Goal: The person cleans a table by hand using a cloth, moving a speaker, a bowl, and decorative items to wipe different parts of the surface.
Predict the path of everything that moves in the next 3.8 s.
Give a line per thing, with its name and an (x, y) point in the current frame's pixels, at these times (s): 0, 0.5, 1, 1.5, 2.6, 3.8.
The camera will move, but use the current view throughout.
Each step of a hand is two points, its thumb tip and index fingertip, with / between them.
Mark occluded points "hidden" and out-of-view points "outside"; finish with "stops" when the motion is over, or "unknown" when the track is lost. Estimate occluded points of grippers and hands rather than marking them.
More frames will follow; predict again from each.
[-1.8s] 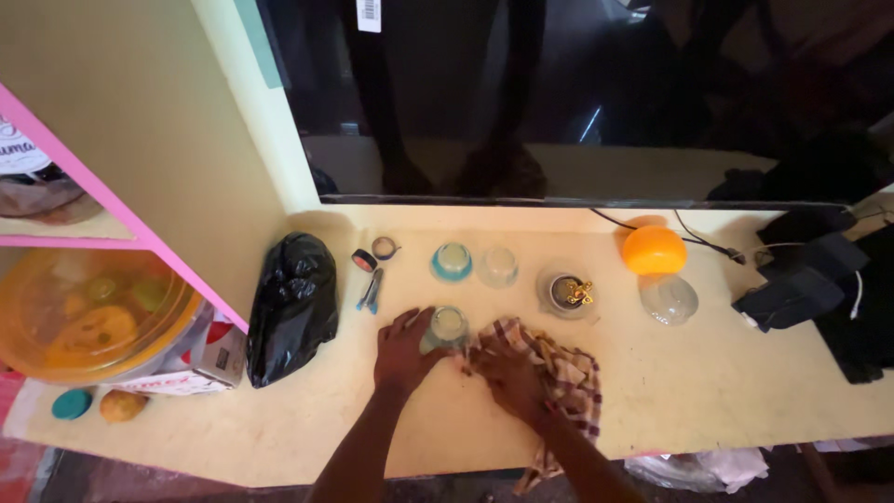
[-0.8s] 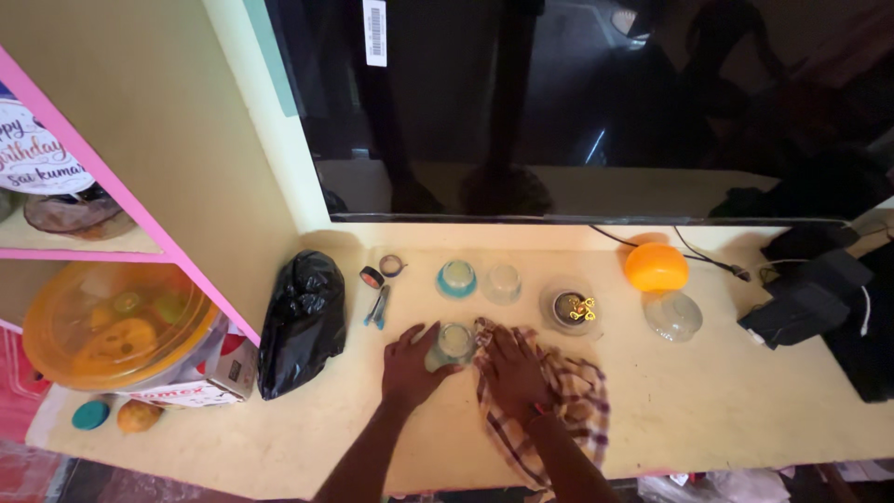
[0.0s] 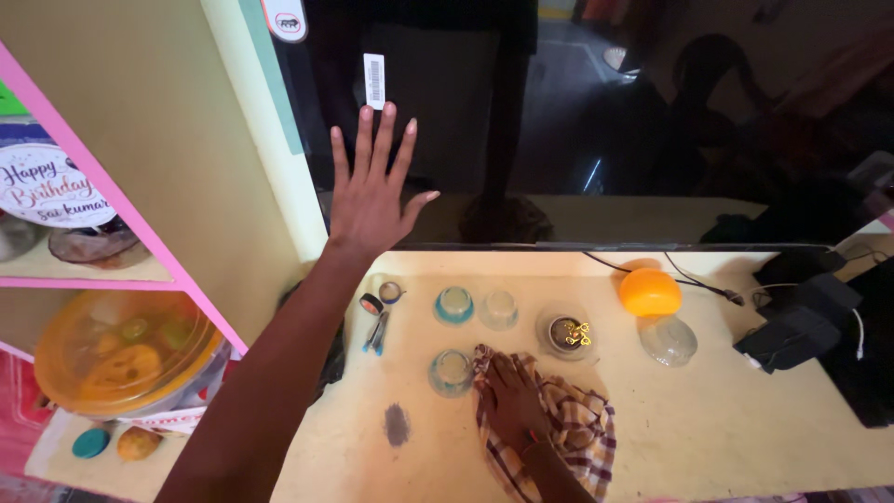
small clear blue-tinted glass bowl: (451, 372) (451, 372) (451, 372) (449, 373) (454, 372) (465, 389)
beige and purple plaid cloth: (556, 422) (555, 422) (552, 422) (555, 415) (580, 435) (599, 436)
left hand: (437, 193)/(409, 119) (431, 191)/(408, 122) (435, 265)/(412, 209) (463, 399)/(435, 341) (467, 393)/(443, 345) (481, 410)/(454, 367)
right hand: (481, 384)/(489, 362) (481, 383)/(489, 362) (480, 383)/(487, 362) (480, 387)/(486, 363) (531, 425)/(511, 402) (543, 398)/(534, 381)

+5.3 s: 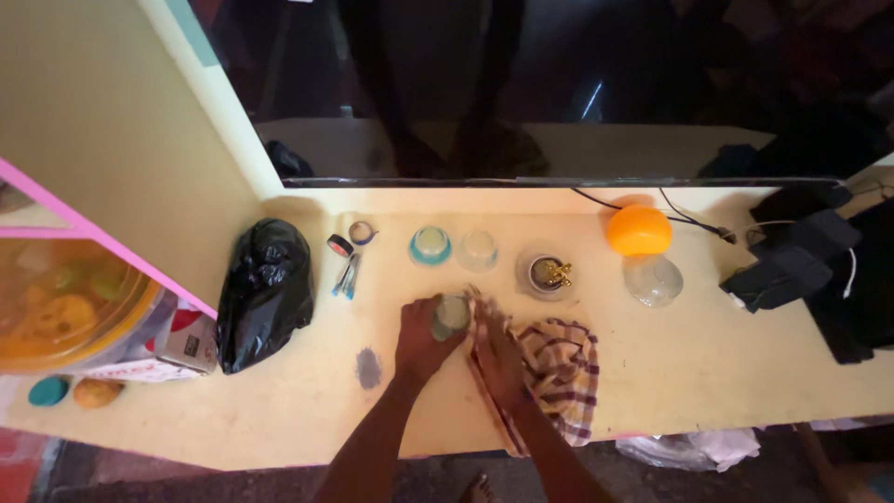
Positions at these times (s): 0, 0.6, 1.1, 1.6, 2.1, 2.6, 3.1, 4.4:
small clear blue-tinted glass bowl: (450, 317) (445, 335) (441, 329) (435, 331) (428, 332) (435, 330) stops
beige and purple plaid cloth: (549, 374) (566, 370) (550, 362) (525, 348) (531, 363) (533, 362) (530, 372) (539, 391)
left hand: (462, 335)/(439, 296) (446, 366)/(428, 303) (442, 358)/(422, 298) (435, 344)/(393, 289) (445, 356)/(408, 295) (438, 354)/(422, 302) (446, 366)/(425, 306) (444, 362)/(431, 310)
right hand: (483, 332)/(479, 307) (494, 323)/(482, 301) (461, 314)/(453, 309) (417, 328)/(415, 323) (449, 332)/(438, 321) (454, 314)/(446, 304) (484, 296)/(473, 285) (467, 345)/(468, 337)

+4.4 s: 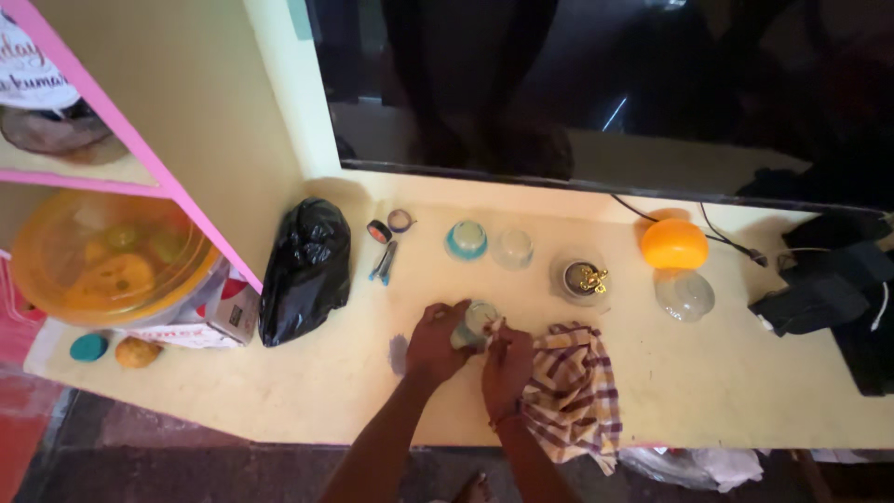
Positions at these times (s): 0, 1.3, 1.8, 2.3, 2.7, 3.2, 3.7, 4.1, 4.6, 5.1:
beige and purple plaid cloth: (570, 391) (555, 363) (558, 361) (565, 365) (569, 380) (542, 384) (537, 389) (526, 405) (527, 417) (520, 413)
right hand: (502, 339)/(503, 331) (447, 323)/(451, 317) (446, 330)/(450, 323) (478, 364)/(477, 350) (526, 336)/(524, 328) (480, 305)/(481, 302) (500, 309)/(503, 302) (519, 330)/(518, 320) (493, 333)/(482, 311) (491, 356)/(483, 332)

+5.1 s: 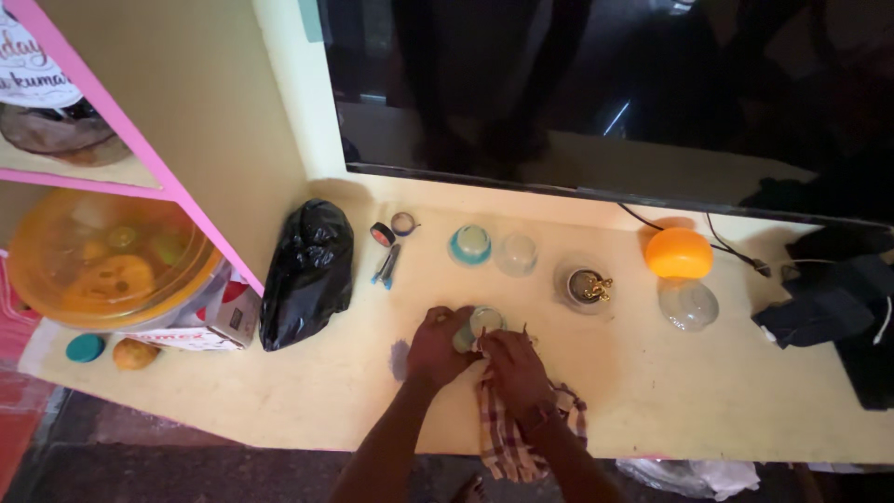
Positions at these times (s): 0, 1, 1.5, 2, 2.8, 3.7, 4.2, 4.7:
beige and purple plaid cloth: (520, 425) (510, 416) (507, 412) (657, 407) (593, 355) (603, 365) (587, 363) (597, 367)
right hand: (491, 366)/(484, 341) (464, 328)/(466, 319) (491, 306)/(490, 299) (792, 349)/(789, 337) (469, 312)/(468, 314) (495, 348)/(496, 335) (481, 347)/(471, 323) (486, 314)/(476, 305)

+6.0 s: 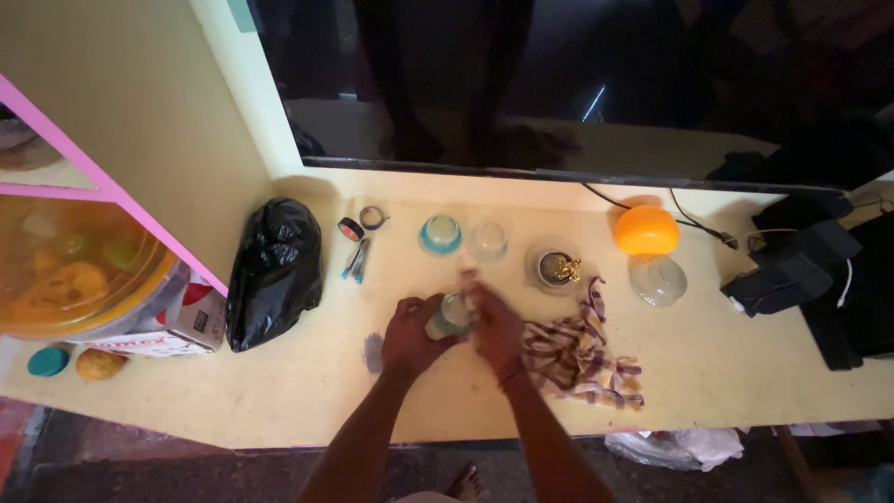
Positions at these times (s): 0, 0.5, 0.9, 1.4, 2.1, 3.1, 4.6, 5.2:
small clear blue-tinted glass bowl: (450, 317) (454, 315) (446, 322) (454, 316) (470, 316) (447, 320) (447, 311) (450, 307)
beige and purple plaid cloth: (576, 355) (599, 354) (569, 344) (579, 360) (609, 369) (606, 366) (553, 348) (537, 346)
left hand: (460, 341)/(443, 296) (461, 343)/(442, 296) (460, 340)/(444, 303) (462, 340)/(442, 294) (486, 338)/(461, 269) (462, 342)/(436, 300) (452, 334)/(440, 297) (445, 324)/(440, 295)
right hand: (484, 304)/(482, 283) (506, 334)/(501, 319) (452, 294)/(444, 288) (475, 327)/(479, 298) (512, 336)/(518, 313) (515, 333)/(518, 314) (425, 340)/(443, 333) (427, 319)/(428, 299)

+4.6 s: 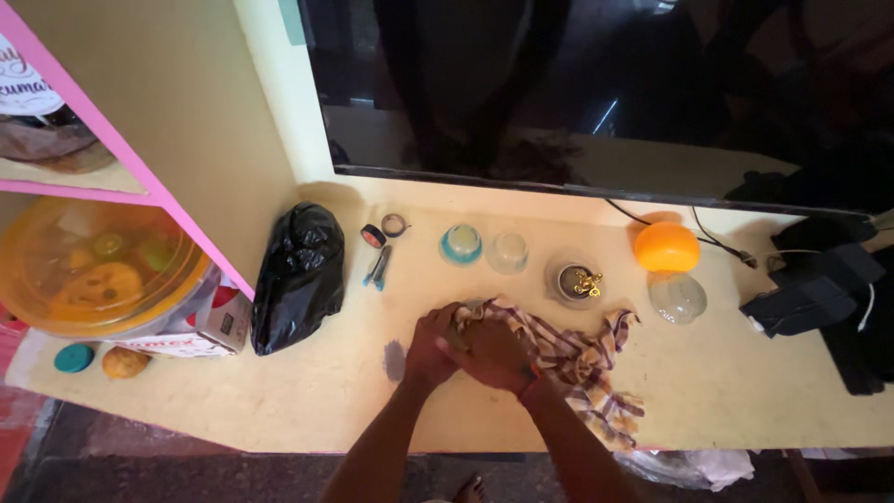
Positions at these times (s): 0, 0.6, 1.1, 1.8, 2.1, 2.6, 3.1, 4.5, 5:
beige and purple plaid cloth: (576, 361) (560, 358) (578, 351) (582, 349) (593, 358) (573, 348) (595, 354) (577, 355) (567, 360)
right hand: (446, 349)/(463, 342) (450, 328)/(451, 308) (473, 340)/(466, 334) (491, 320)/(479, 310) (505, 304)/(499, 289) (478, 307)/(489, 302) (499, 322)/(497, 301) (492, 311)/(489, 305) (466, 334)/(469, 326)

